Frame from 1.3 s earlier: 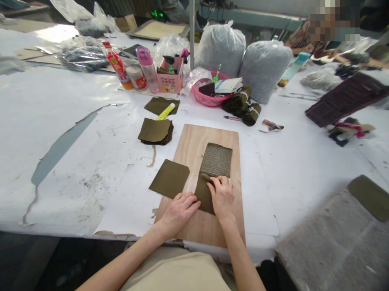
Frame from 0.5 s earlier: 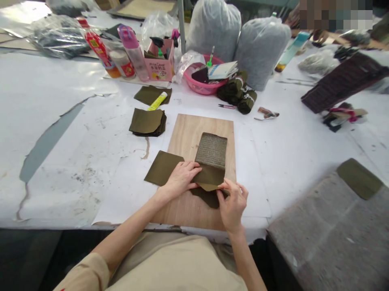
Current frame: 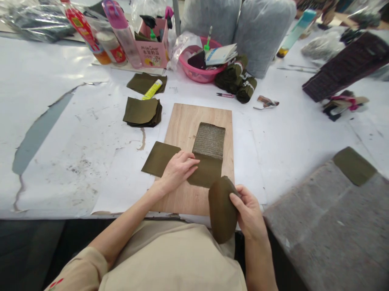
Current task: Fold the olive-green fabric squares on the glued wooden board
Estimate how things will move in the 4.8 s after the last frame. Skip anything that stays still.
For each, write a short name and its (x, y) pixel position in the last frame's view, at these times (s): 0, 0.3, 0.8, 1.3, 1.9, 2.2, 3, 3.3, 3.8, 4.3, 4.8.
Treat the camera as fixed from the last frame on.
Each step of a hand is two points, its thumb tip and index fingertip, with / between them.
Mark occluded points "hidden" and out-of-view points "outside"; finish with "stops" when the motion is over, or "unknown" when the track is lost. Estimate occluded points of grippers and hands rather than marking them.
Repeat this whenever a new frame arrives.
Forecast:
olive-green fabric square: (222, 209) (201, 200) (202, 202) stops
left hand: (196, 166)/(199, 162) (200, 180)/(201, 176) (201, 186)/(211, 180) (200, 186)/(208, 180) (200, 186)/(209, 178) (200, 186)/(209, 179) (201, 186)/(208, 179) (200, 186)/(207, 179) (199, 185)/(205, 178) (201, 189)/(206, 185) (202, 189)/(210, 186)
right hand: (230, 194)/(230, 195) (213, 189)/(212, 190) (214, 189)/(212, 184) (216, 191)/(211, 183) stops

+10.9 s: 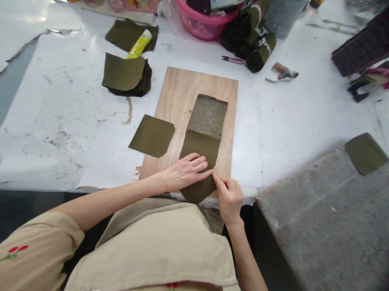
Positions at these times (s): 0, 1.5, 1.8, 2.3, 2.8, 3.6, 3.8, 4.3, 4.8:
olive-green fabric square: (197, 183) (198, 184) (198, 184) (199, 185) (198, 185) (195, 181) (195, 185) (195, 178) (158, 138)
left hand: (202, 173)/(211, 172) (205, 178)/(213, 178) (206, 178)/(214, 179) (207, 180)/(217, 181) (203, 175)/(212, 174) (194, 165)/(198, 161) (203, 171)/(208, 168) (183, 162)/(182, 165) (134, 138)/(137, 131)
right hand: (219, 183)/(214, 175) (222, 188)/(218, 182) (223, 189)/(218, 181) (225, 193)/(219, 183) (224, 192)/(218, 181) (208, 173)/(211, 176) (208, 175)/(210, 178) (207, 167)/(209, 166) (205, 148)/(203, 147)

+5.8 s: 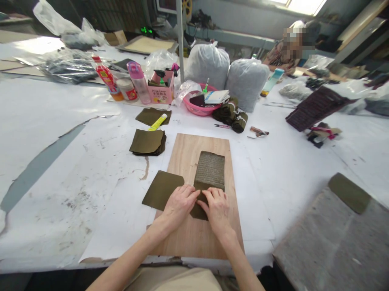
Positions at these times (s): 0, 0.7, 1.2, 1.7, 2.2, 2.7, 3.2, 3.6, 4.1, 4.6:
olive-green fabric square: (204, 203) (206, 204) (214, 205) (269, 239) (197, 245) (199, 243) (198, 246) stops
left hand: (194, 198)/(200, 194) (194, 187)/(203, 181) (197, 193)/(200, 191) (200, 198)/(203, 195) (200, 222)/(198, 221) (194, 230)/(198, 222) (195, 223)/(203, 215) (195, 223)/(201, 215) (196, 221)/(202, 214) (200, 223)/(205, 217)
right hand: (202, 199)/(203, 194) (205, 202)/(205, 206) (213, 202)/(213, 206) (259, 222)/(257, 228) (198, 243)/(196, 241) (209, 221)/(210, 218) (206, 224)/(208, 226) (207, 226)/(204, 223) (209, 227)/(205, 222) (212, 230)/(206, 222)

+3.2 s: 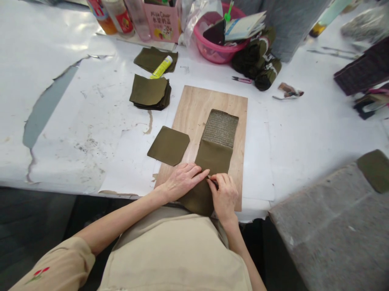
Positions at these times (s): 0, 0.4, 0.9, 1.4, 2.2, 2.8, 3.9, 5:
left hand: (199, 177)/(207, 172) (199, 178)/(205, 172) (200, 176)/(206, 171) (204, 178)/(209, 174) (200, 178)/(209, 173) (200, 179)/(207, 173) (199, 177)/(205, 170) (205, 184)/(212, 181)
right hand: (210, 180)/(211, 181) (210, 182)/(207, 179) (212, 182)/(208, 178) (215, 185)/(210, 178) (215, 186)/(209, 176) (215, 186)/(209, 177) (215, 186)/(210, 177) (219, 193)/(214, 185)

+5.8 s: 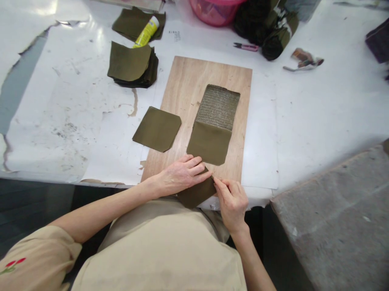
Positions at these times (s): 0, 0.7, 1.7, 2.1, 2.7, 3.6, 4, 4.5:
left hand: (200, 175)/(211, 173) (203, 177)/(212, 176) (202, 179)/(215, 180) (202, 180)/(216, 181) (198, 177)/(207, 173) (190, 171)/(196, 166) stops
right hand: (220, 186)/(214, 179) (219, 189)/(215, 180) (224, 193)/(218, 185) (227, 198)/(220, 188) (222, 194)/(216, 183) (221, 203)/(220, 204) (215, 188)/(218, 184) (210, 191)/(215, 194)

